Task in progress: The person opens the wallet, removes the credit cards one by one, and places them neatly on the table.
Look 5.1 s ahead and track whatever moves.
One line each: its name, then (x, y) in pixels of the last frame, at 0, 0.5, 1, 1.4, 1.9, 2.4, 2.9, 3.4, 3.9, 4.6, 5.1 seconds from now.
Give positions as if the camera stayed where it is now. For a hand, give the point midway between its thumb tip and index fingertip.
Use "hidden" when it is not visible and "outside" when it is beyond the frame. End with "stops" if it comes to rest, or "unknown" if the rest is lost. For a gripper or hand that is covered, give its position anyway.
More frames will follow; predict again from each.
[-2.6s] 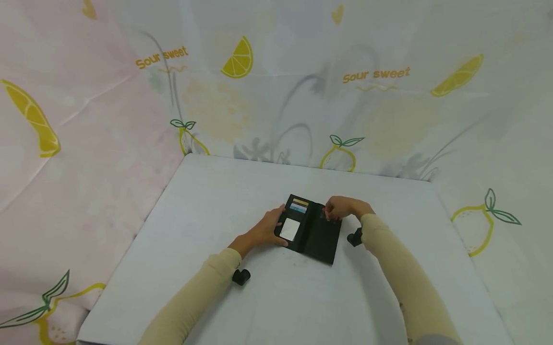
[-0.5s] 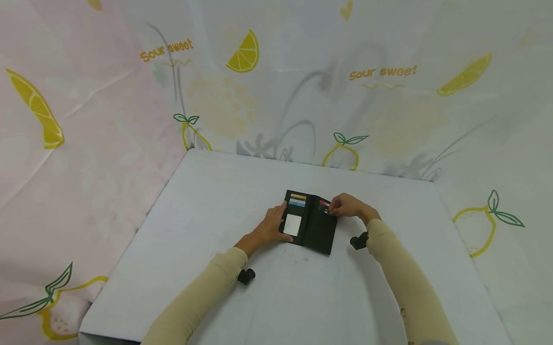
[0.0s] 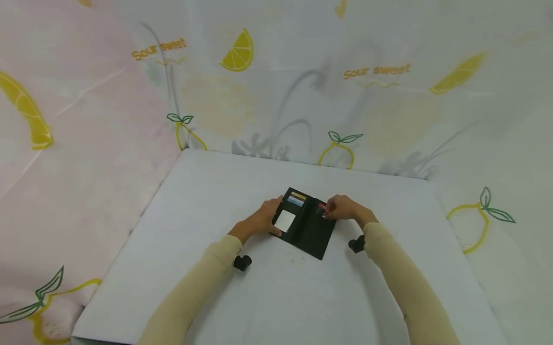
white card with red circles: (322, 207) (322, 217) (321, 228) (322, 228) (321, 229) (320, 229) (321, 229) (321, 230) (321, 234) (326, 235) (329, 234)
gold card: (298, 196) (310, 201) (313, 202) (324, 206) stops
right hand: (323, 218) (318, 234) (321, 222) (319, 221) (318, 222) (317, 220) (317, 220) (317, 221) (318, 228) (324, 229) (325, 231)

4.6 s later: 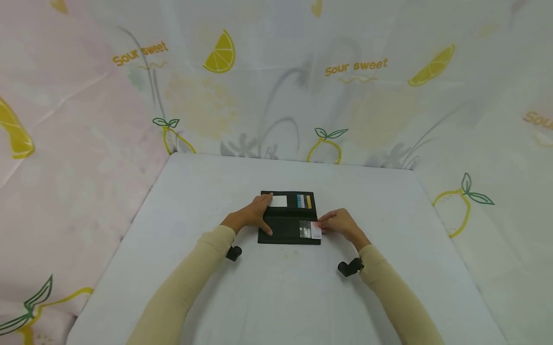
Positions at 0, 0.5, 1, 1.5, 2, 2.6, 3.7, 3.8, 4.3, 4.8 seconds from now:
white card with red circles: (316, 230) (320, 229) (323, 228) (334, 226) (343, 209) (340, 202) (340, 202) (340, 202) (343, 201) (347, 200)
right hand: (315, 224) (315, 226) (324, 225) (342, 222) (351, 207) (348, 201) (346, 201) (346, 201) (321, 193) (309, 200)

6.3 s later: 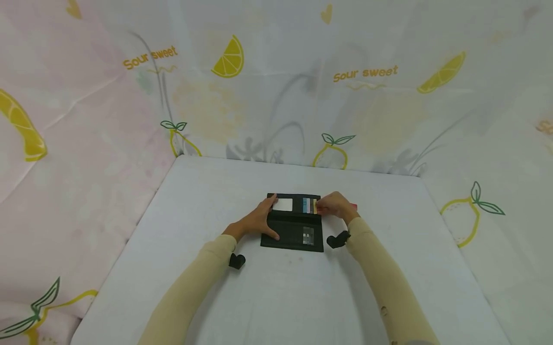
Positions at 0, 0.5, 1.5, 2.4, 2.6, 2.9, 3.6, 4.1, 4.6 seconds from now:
gold card: (315, 206) (316, 207) (321, 207) (350, 207) (363, 209) (373, 214) stops
right hand: (312, 205) (312, 205) (321, 205) (358, 205) (371, 207) (382, 211) (376, 209) (373, 210) (364, 203)

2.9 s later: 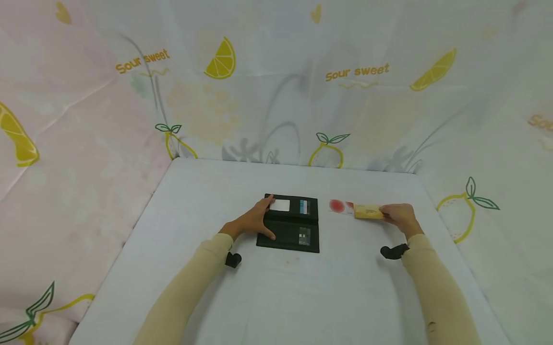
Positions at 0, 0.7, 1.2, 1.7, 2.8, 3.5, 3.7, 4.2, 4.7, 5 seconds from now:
right hand: (378, 209) (373, 207) (369, 209) (360, 201) (309, 205) (307, 205) (305, 205) (306, 205) (314, 206) (314, 206)

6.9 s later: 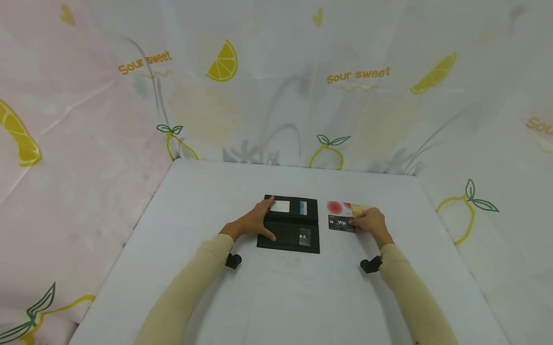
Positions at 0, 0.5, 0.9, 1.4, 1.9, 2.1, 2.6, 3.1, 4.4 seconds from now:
pale pink card: (306, 208) (306, 208) (306, 208) (305, 209) (305, 208) (305, 208) (305, 206) (307, 206) (336, 210)
right hand: (349, 223) (340, 216) (306, 205) (303, 205) (303, 204) (302, 203) (301, 202) (306, 203) (345, 207)

